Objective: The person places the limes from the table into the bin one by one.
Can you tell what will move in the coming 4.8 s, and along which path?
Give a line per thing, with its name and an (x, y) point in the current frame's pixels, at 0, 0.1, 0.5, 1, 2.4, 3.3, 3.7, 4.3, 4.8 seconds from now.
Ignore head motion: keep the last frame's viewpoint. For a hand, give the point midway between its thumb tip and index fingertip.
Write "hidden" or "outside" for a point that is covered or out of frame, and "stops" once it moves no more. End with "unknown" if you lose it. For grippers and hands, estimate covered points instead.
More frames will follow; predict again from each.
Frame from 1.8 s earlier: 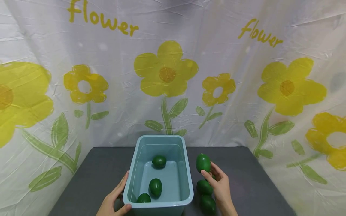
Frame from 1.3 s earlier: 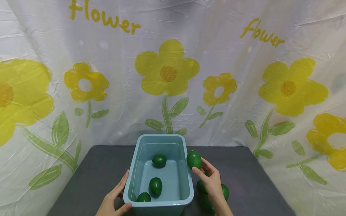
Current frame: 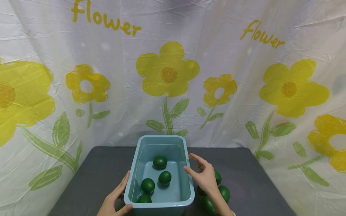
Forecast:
green lime: (224, 194) (224, 194) (224, 194) (224, 194) (224, 194) (223, 194) (225, 186) (226, 177) (220, 172)
right hand: (184, 160) (184, 159) (194, 155) (208, 157) (220, 195) (218, 192) (220, 185) (223, 176) (218, 170)

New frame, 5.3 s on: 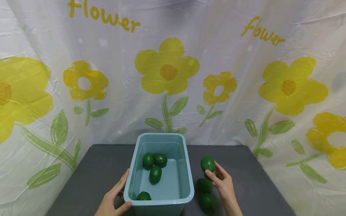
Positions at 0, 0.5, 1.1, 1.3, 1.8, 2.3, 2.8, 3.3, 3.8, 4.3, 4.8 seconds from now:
green lime: (208, 164) (199, 162) (187, 159) (184, 159) (181, 158) (154, 191) stops
right hand: (206, 164) (197, 161) (185, 159) (182, 159) (180, 156) (196, 147) (207, 152) (213, 158) (212, 171) (211, 175) (211, 173)

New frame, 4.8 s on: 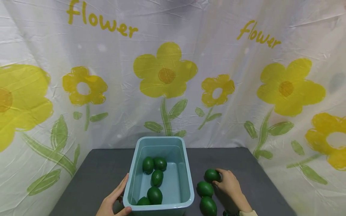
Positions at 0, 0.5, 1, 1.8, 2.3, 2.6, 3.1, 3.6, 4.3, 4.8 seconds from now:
green lime: (212, 176) (212, 175) (215, 166) (213, 157) (203, 155) (195, 154) (188, 154) (179, 159) (166, 189) (166, 189)
right hand: (211, 176) (211, 174) (214, 167) (212, 159) (201, 157) (193, 156) (187, 156) (179, 159) (178, 164) (188, 159)

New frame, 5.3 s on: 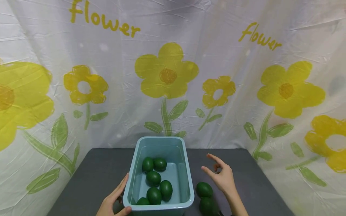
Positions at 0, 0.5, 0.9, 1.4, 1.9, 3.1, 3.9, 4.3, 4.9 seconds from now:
green lime: (204, 190) (204, 190) (204, 190) (205, 189) (205, 188) (213, 167) (211, 158) (209, 155) (203, 152)
right hand: (201, 160) (202, 173) (201, 185) (202, 186) (202, 186) (211, 165) (210, 157) (208, 154) (202, 151)

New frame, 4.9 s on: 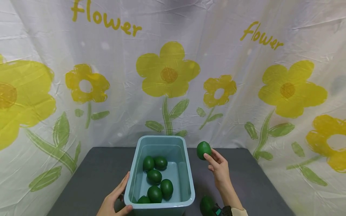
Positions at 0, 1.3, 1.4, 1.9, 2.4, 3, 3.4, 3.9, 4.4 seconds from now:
green lime: (204, 151) (181, 155) (180, 156) (180, 159) (172, 168) stops
right hand: (203, 150) (179, 154) (179, 155) (178, 158) (179, 156) (191, 151) (203, 156) (210, 168) (209, 188)

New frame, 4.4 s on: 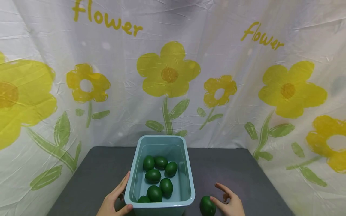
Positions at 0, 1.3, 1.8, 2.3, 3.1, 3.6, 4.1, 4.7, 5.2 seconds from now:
green lime: (208, 206) (208, 206) (215, 194) (217, 185) (216, 168) (212, 161) (203, 158) (188, 155) hidden
right hand: (209, 188) (205, 205) (213, 194) (215, 186) (213, 169) (210, 164) (200, 160) (185, 156) unknown

